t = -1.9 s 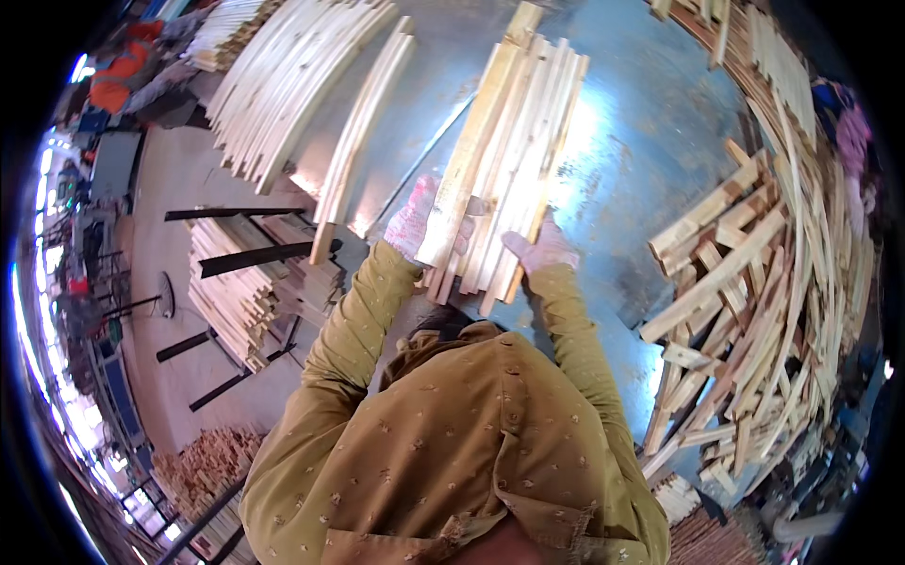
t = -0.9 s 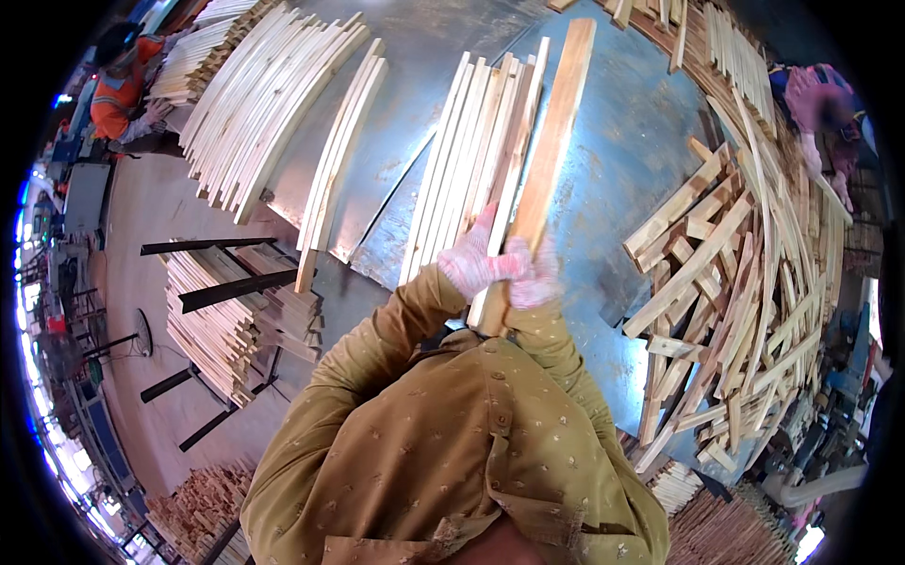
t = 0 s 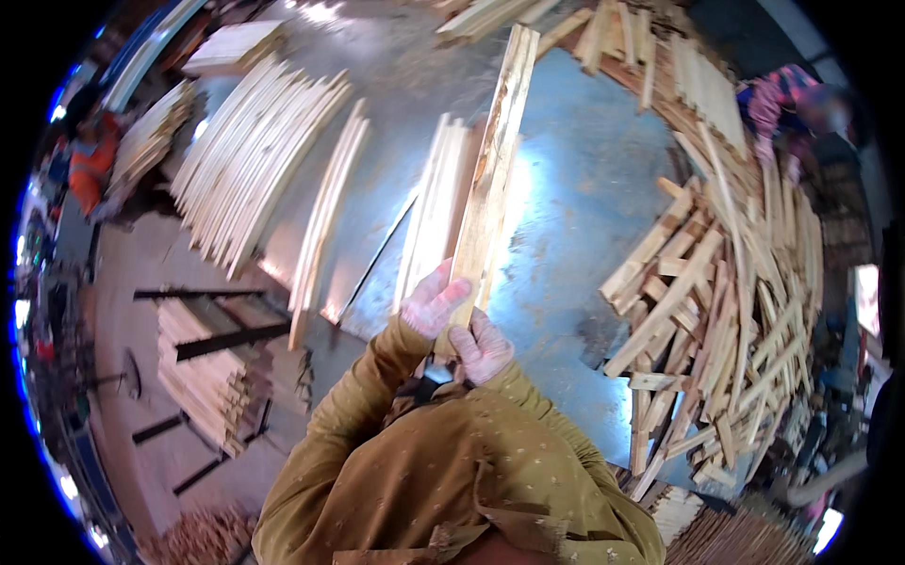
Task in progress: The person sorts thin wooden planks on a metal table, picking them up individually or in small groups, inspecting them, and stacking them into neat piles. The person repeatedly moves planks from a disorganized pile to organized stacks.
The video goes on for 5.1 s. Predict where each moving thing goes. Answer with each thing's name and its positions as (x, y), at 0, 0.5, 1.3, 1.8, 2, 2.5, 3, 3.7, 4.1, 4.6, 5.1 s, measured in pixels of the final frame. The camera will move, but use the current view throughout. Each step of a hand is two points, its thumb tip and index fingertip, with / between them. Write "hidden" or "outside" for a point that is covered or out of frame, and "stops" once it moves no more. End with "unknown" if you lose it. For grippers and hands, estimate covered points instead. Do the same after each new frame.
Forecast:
thin pale wooden plank: (493, 243) (492, 234) (552, 276) (512, 238) (512, 240) (506, 250) stops
flat knotted wooden plank: (648, 243) (648, 243) (648, 243) (648, 243) (655, 239) (607, 208) (586, 224) (595, 226) (611, 207) (644, 184) (644, 184)
flat pale wooden plank: hidden hidden (677, 242) (677, 242) (677, 242) (631, 235) (584, 229) (533, 257) (457, 197) (342, 191) (328, 211)
long tan wooden plank: hidden hidden hidden (654, 379) (654, 379) (654, 379) (636, 370) (615, 307) (591, 189) (627, 216) (627, 216)
narrow pale wooden plank: hidden hidden hidden hidden hidden hidden hidden hidden hidden (566, 260) (536, 268)
reddish wooden plank: hidden hidden hidden hidden hidden hidden hidden hidden hidden (581, 259) (570, 275)
left hand: (465, 284)/(473, 259) (426, 281)/(420, 250) (543, 290)/(541, 310) (495, 288)/(485, 249) (505, 286)/(496, 248) (593, 289)/(583, 235) (554, 269)/(549, 261) (511, 299)/(529, 314) (448, 322)/(436, 298) (327, 280)/(296, 241) (540, 343)/(541, 330)
right hand: (456, 330)/(461, 298) (636, 183)/(669, 175) (636, 267)/(639, 270) (584, 266)/(629, 271) (598, 272)/(638, 271) (603, 311)/(623, 295) (613, 355)/(646, 340) (573, 329)/(572, 321) (542, 233)/(558, 238) (569, 307)/(563, 283) (568, 292)/(558, 291)

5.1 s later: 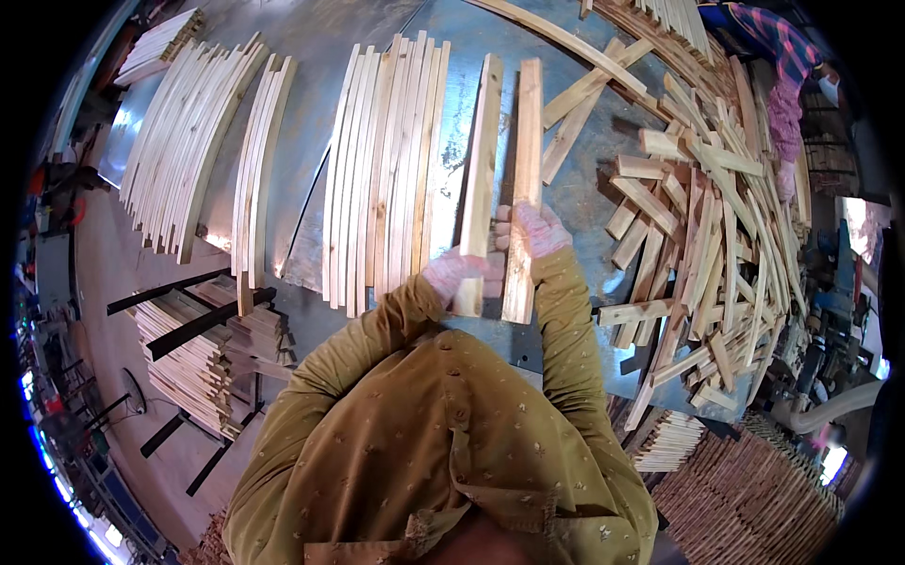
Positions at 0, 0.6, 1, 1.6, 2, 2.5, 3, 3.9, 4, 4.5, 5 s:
flat knotted wooden plank: (594, 82) (594, 82) (594, 82) (604, 77) (576, 147) (570, 164) (587, 212) (515, 166) (487, 161) (462, 175) (462, 175)
long tan wooden plank: (575, 121) (575, 121) (575, 121) (582, 107) (553, 195) (532, 209) (519, 204) (497, 172) (474, 165) (453, 176) (453, 176)
narrow pale wooden plank: (481, 181) (328, 176) (329, 168) (329, 168) (329, 168) (329, 168) (329, 168) hidden hidden hidden hidden
reddish wooden plank: (525, 186) (434, 181) (440, 175) (440, 175) (440, 175) (440, 175) (440, 175) (440, 175) (440, 175) hidden hidden
long flat wooden plank: (568, 42) (568, 42) (568, 37) (544, 103) (508, 120) (527, 165) (514, 176) (447, 131) (378, 132) (376, 181) (515, 84)
left hand: (489, 260)/(495, 248) (331, 230)/(313, 221) (474, 190)/(475, 178) (500, 168)/(512, 160) (447, 190)/(484, 188) (503, 241)/(493, 210) (508, 260)/(521, 256) (439, 217)/(419, 201) (385, 224)/(375, 202) (411, 272)/(404, 259) (399, 334)/(406, 341)
right hand: (518, 203)/(510, 204) (465, 198)/(471, 186) (598, 71)/(621, 56) (561, 99)/(603, 97) (547, 212)/(545, 199) (544, 194)/(552, 189) (563, 242)/(561, 237) (481, 237)/(510, 206) (463, 239)/(494, 210) (460, 224)/(480, 195) (518, 156)/(525, 133)

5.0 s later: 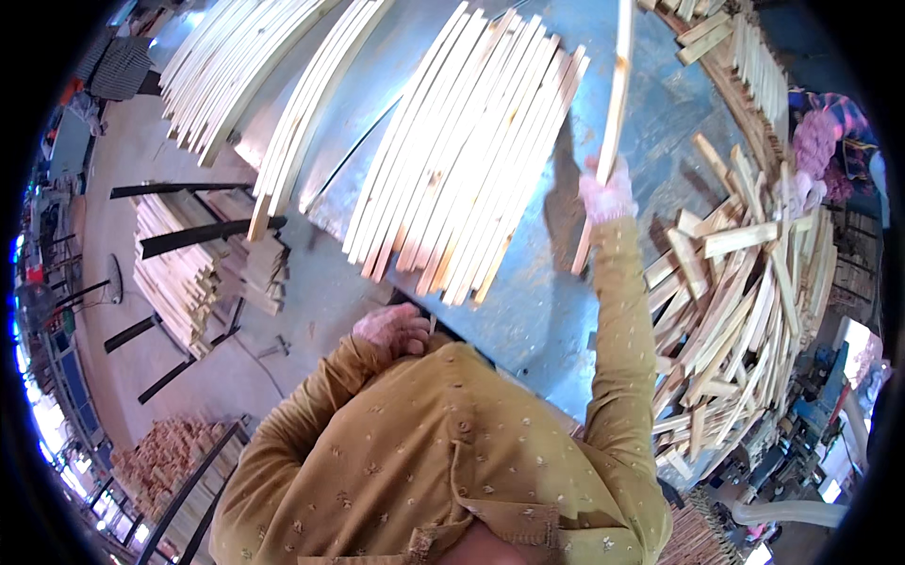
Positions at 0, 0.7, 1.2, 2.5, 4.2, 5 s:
long flat wooden plank: (615, 106) (528, 8) (727, 92) hidden hidden hidden
small bunch of yellowish planks: hidden (497, 184) (462, 212) (377, 116) (632, 505) (590, 518)
left hand: (411, 311)/(416, 320) (441, 299)/(446, 292) (302, 305)/(312, 295) (353, 95)/(392, 102) (628, 514)/(633, 506) (598, 523)/(606, 505)
right hand: (586, 173)/(599, 154) (553, 39)/(555, 18) (693, 118)/(691, 80) (331, 207)/(389, 155) (601, 519)/(611, 497) (580, 512)/(573, 517)

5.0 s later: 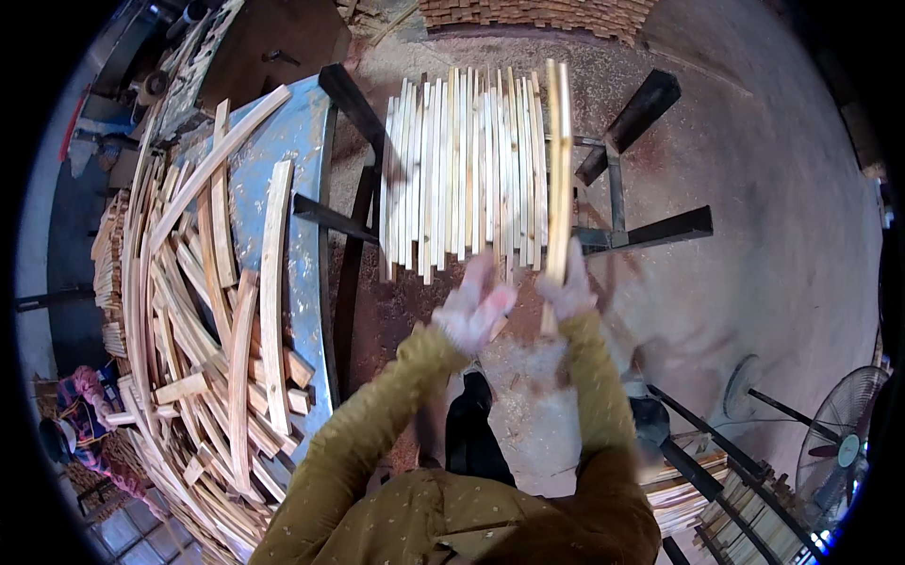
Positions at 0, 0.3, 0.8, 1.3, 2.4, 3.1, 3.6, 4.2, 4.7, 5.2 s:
small bunch of yellowish planks: (557, 184) (547, 156) (547, 152) hidden hidden hidden hidden hidden hidden hidden
left hand: (512, 291)/(483, 252) (436, 393)/(429, 376) (452, 387)/(449, 370) (384, 468)/(367, 438) outside outside outside outside outside outside
right hand: (540, 275)/(572, 240) (543, 204)/(567, 184) (558, 224)/(560, 215) (440, 274)/(457, 241) outside outside outside outside/(283, 560) outside outside

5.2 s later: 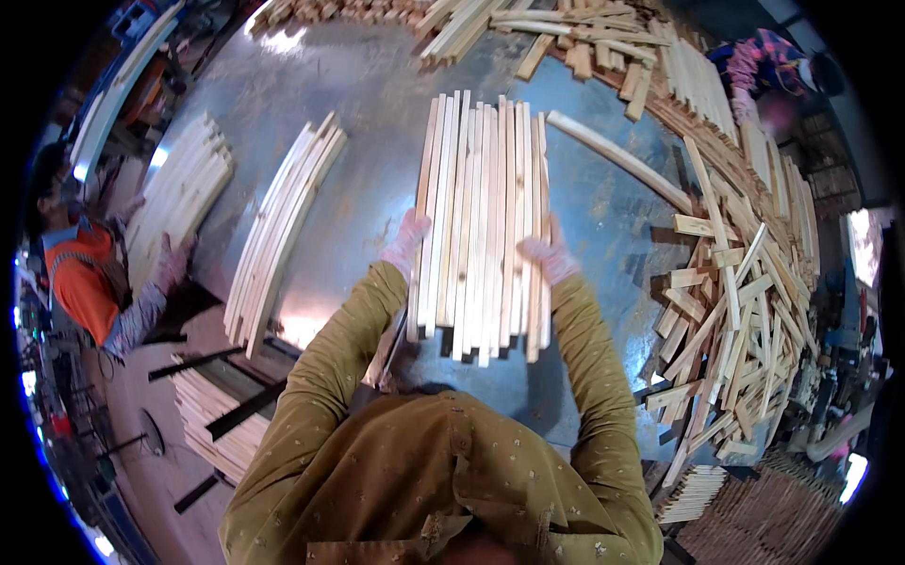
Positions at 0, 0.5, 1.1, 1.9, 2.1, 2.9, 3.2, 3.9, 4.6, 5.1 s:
wide bundle of aligned planks: (481, 223) (394, 258) (312, 249) (271, 244) stops
thin knotted wooden plank: hidden hidden hidden hidden hidden (328, 250) (221, 304) (201, 312) (343, 230) (255, 226)
thin reddish wooden plank: hidden hidden hidden hidden hidden hidden hidden (320, 259) (367, 242) (307, 235)
left hand: (423, 214)/(428, 212) (342, 277)/(332, 268) (229, 243)/(221, 244) (281, 276)/(264, 252) (280, 276)/(258, 253) (318, 326)/(306, 284) (245, 355)/(218, 341) (232, 352)/(201, 329) (359, 311)/(337, 268) (269, 324)/(244, 282)
right hand: (521, 245)/(550, 216) (421, 302)/(455, 261) (315, 296)/(367, 261) (318, 133)/(335, 121) (376, 147)/(380, 156) (338, 232)/(345, 237) (302, 267)/(324, 239) (303, 262)/(329, 244) (353, 263)/(377, 249) (299, 243)/(317, 246)

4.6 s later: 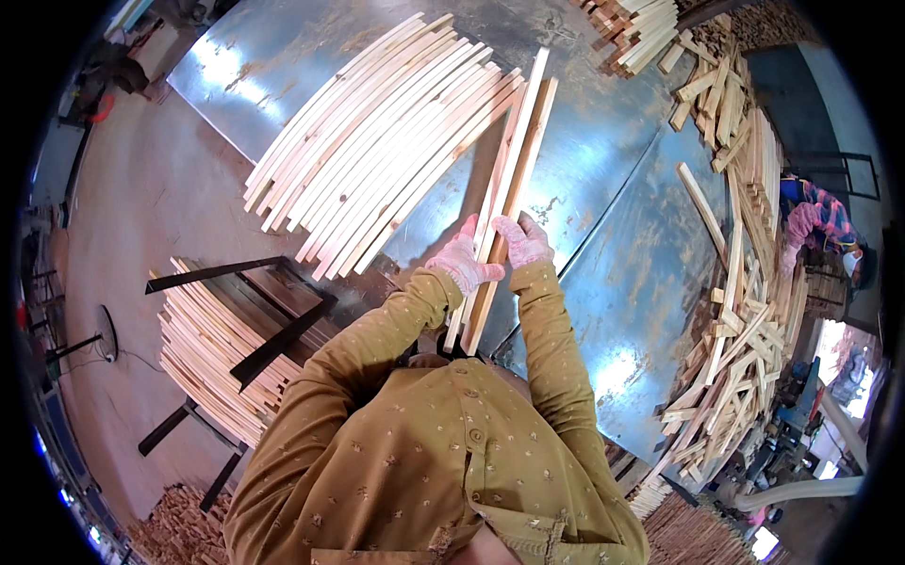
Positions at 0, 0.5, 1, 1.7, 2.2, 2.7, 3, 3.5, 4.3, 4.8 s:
thin knotted wooden plank: (502, 184) (422, 138) (490, 203) (511, 175) (519, 90) (515, 91) (589, 78) (528, 224) (529, 231) (423, 249)
thin reddish wooden plank: (515, 205) (449, 170) (617, 195) (525, 177) (529, 87) (527, 87) (601, 73) (537, 227) (537, 232) (436, 253)
small bunch of pinkish planks: hidden hidden hidden (402, 179) (402, 179) (400, 177) (416, 169) (515, 205) (514, 218) (402, 246)
left hand: (499, 274)/(469, 218) (401, 263)/(377, 199) (475, 261)/(471, 223) (463, 270)/(456, 227) (328, 282)/(314, 275) (290, 306)/(311, 285) (262, 328)/(278, 304) (434, 288)/(434, 293) (526, 278)/(479, 233) (437, 344)/(383, 276)
right hand: (499, 222)/(514, 214) (443, 176)/(451, 186) (606, 243)/(597, 236) (490, 190)/(507, 175) (502, 81)/(503, 73) (504, 79)/(498, 87) (587, 70)/(566, 64) (530, 209)/(545, 216) (523, 236)/(528, 230) (558, 288)/(562, 271)

